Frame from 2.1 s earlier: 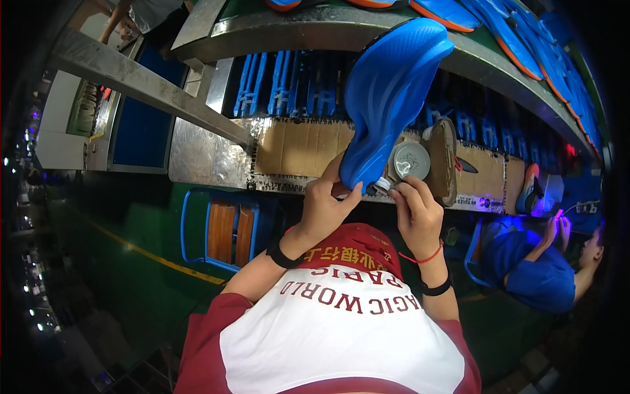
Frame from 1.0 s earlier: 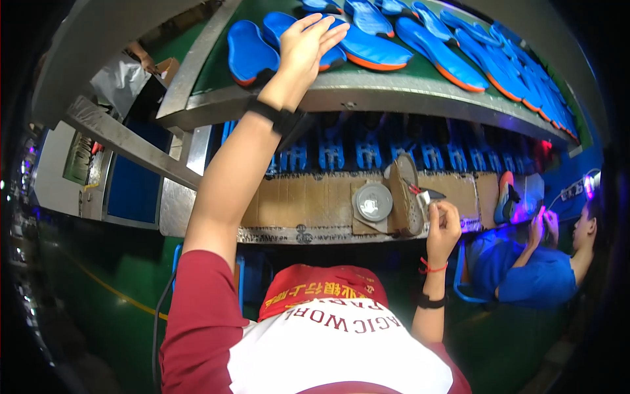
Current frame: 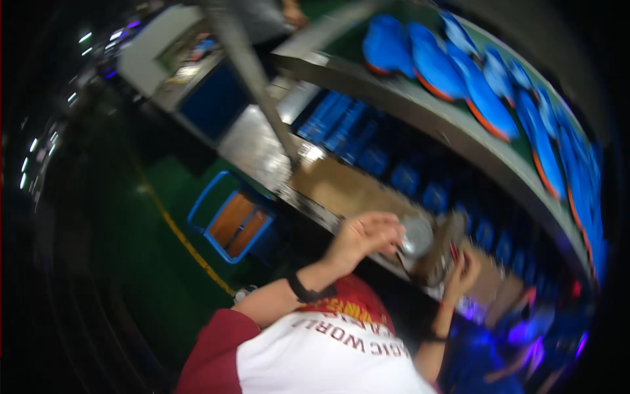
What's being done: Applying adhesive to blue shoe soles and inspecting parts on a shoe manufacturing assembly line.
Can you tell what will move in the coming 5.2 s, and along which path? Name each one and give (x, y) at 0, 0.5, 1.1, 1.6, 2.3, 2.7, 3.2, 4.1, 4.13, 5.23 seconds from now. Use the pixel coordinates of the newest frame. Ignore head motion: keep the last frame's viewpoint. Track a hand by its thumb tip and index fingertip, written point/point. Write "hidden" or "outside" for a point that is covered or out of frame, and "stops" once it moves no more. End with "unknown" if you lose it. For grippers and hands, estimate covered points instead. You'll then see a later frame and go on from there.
black thermos bottle: hidden hidden hidden hidden hidden hidden (305, 323) (301, 343) (300, 344) outside
steel-topped thermos lid: hidden hidden hidden hidden hidden hidden (313, 324) (317, 354) (316, 356) outside
left hand: (387, 232)/(393, 220) (320, 236)/(318, 233) (292, 280)/(294, 283) (321, 337)/(321, 337) (321, 365)/(319, 363) (312, 355)/(312, 355) (304, 331)/(312, 331) (301, 344)/(308, 340) (300, 346)/(306, 341) outside
right hand: (461, 257)/(464, 253) (369, 235)/(367, 231) (330, 276)/(330, 271) (360, 311)/(361, 306) (361, 327)/(361, 323) (337, 347)/(337, 344) (346, 356)/(347, 354) (342, 360)/(344, 358) (342, 360)/(344, 358) outside

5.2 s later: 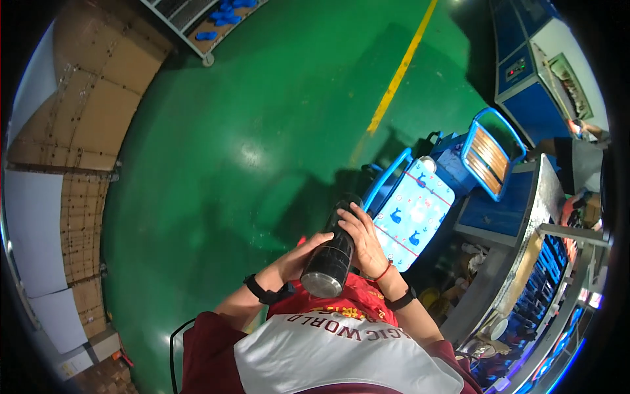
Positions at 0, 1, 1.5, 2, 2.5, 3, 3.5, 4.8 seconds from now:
black thermos bottle: (336, 246) (348, 290) (338, 277) (315, 276) (316, 255) (316, 255) (308, 243) (285, 213)
steel-topped thermos lid: (322, 281) (338, 222) (346, 220) (336, 288) (341, 262) (340, 260) (411, 225) (411, 222)
left hand: (328, 229)/(342, 242) (347, 308)/(380, 218) (355, 284)/(354, 222) (321, 295)/(342, 249) (317, 277)/(332, 237) (317, 279)/(331, 239) (318, 261)/(324, 223) (305, 223)/(307, 187)
right hand: (346, 244)/(342, 222) (376, 287)/(384, 249) (405, 239)/(411, 207) (334, 307)/(331, 281) (346, 279)/(336, 255) (349, 276)/(333, 260) (399, 237)/(423, 215) (342, 173)/(337, 184)

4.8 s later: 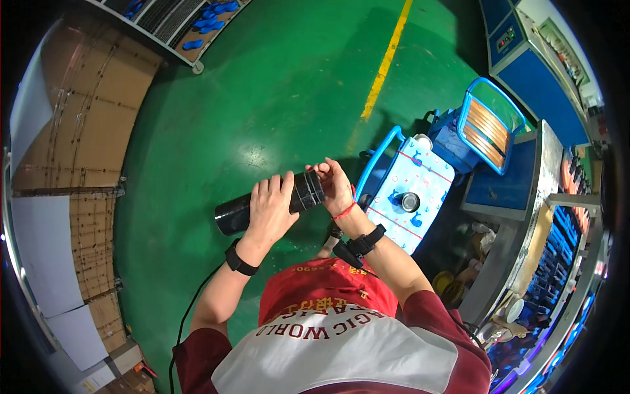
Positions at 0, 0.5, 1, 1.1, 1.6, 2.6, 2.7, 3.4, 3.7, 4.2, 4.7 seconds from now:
black thermos bottle: (270, 203) (260, 185) (240, 133) (238, 133) (243, 184) (228, 177) (226, 175) (256, 172) (225, 138) (231, 130) (218, 163)
left hand: (293, 211)/(288, 174) (277, 188)/(258, 157) (251, 135)/(253, 129) (255, 133)/(252, 125) (254, 189)/(263, 154) (252, 174)/(244, 147) (250, 171)/(243, 145) (261, 151)/(248, 137) (232, 130)/(220, 120) (240, 150)/(215, 121) (239, 165)/(222, 130)
right hand: (326, 158)/(321, 169) (309, 138)/(304, 147) (224, 151)/(217, 124) (235, 133)/(237, 103) (237, 158)/(219, 127) (294, 121)/(286, 128) (294, 121)/(287, 127) (211, 152)/(205, 152) (242, 134)/(242, 123) (280, 125)/(257, 130) (293, 119)/(276, 122)

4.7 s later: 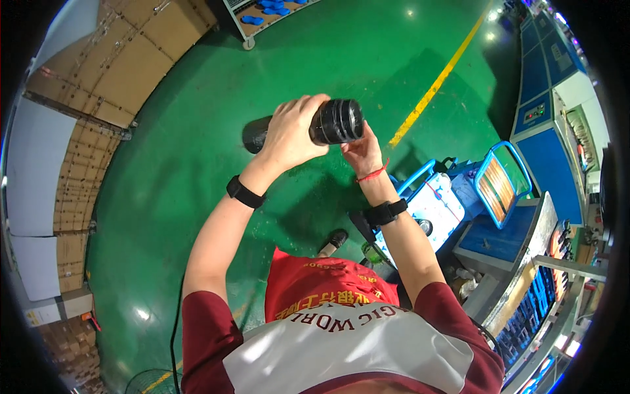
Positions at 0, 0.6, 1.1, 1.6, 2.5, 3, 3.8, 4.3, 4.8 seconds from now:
black thermos bottle: (305, 127) (267, 126) (304, 150) (292, 110) (258, 104) (241, 152) (264, 115) (292, 142) (249, 114)
left hand: (322, 137)/(326, 99) (290, 133)/(300, 107) (293, 110)/(293, 105) (306, 108)/(291, 90) (291, 115)/(300, 97) (291, 136)/(282, 108) (299, 127)/(309, 108) (281, 117)/(280, 108) (282, 125)/(290, 109)
right hand: (364, 119)/(349, 115) (337, 116)/(330, 115) (263, 109)/(259, 99) (328, 112)/(314, 118) (318, 111)/(311, 106) (275, 103)/(277, 105) (310, 121)/(301, 115) (248, 120)/(247, 115) (303, 114)/(292, 113)

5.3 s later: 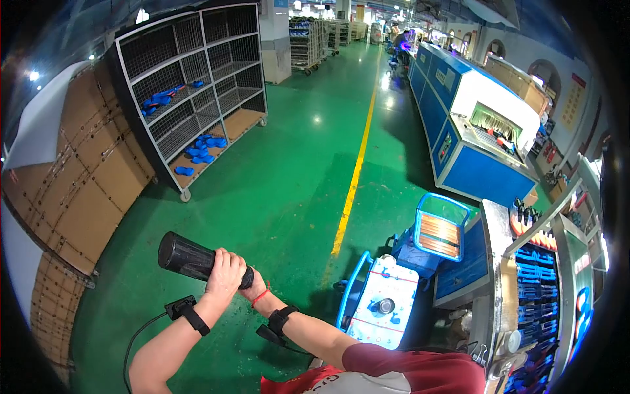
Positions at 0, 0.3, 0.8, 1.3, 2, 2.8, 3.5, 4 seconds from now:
black thermos bottle: (204, 262) (203, 263) (201, 288) (216, 264) (224, 264) (202, 269) (208, 320) (269, 315)
left hand: (234, 270)/(236, 255) (234, 266)/(236, 253) (243, 276)/(234, 262) (236, 268)/(242, 244) (235, 261)/(222, 249) (211, 269)/(191, 249) (222, 323)/(201, 308) (280, 321)/(266, 303)
right hand: (244, 263)/(238, 261) (250, 259)/(244, 258) (218, 254)/(220, 254) (258, 238)/(249, 243) (249, 265)/(244, 259) (237, 270)/(235, 287) (287, 342)/(285, 333) (367, 344)/(373, 335)

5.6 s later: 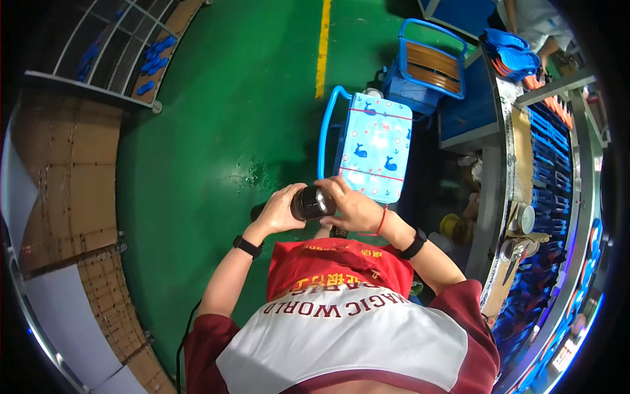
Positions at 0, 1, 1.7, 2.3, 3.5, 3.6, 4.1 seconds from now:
black thermos bottle: (285, 207) (267, 236) (270, 220) (291, 212) hidden hidden (339, 170)
steel-topped thermos lid: (320, 202) (307, 235) (303, 227) (304, 231) hidden hidden hidden
left hand: (304, 222)/(305, 187) (286, 246)/(288, 217) (281, 234)/(290, 212) (290, 230)/(306, 207) (272, 257)/(263, 238) (268, 257)/(259, 240) (233, 256)/(228, 249)
right hand: (319, 223)/(321, 181) (305, 235)/(309, 209) (295, 232)/(308, 218) (307, 226)/(309, 227) (344, 203)/(343, 204) (338, 203)/(338, 204) (370, 221)/(370, 222)

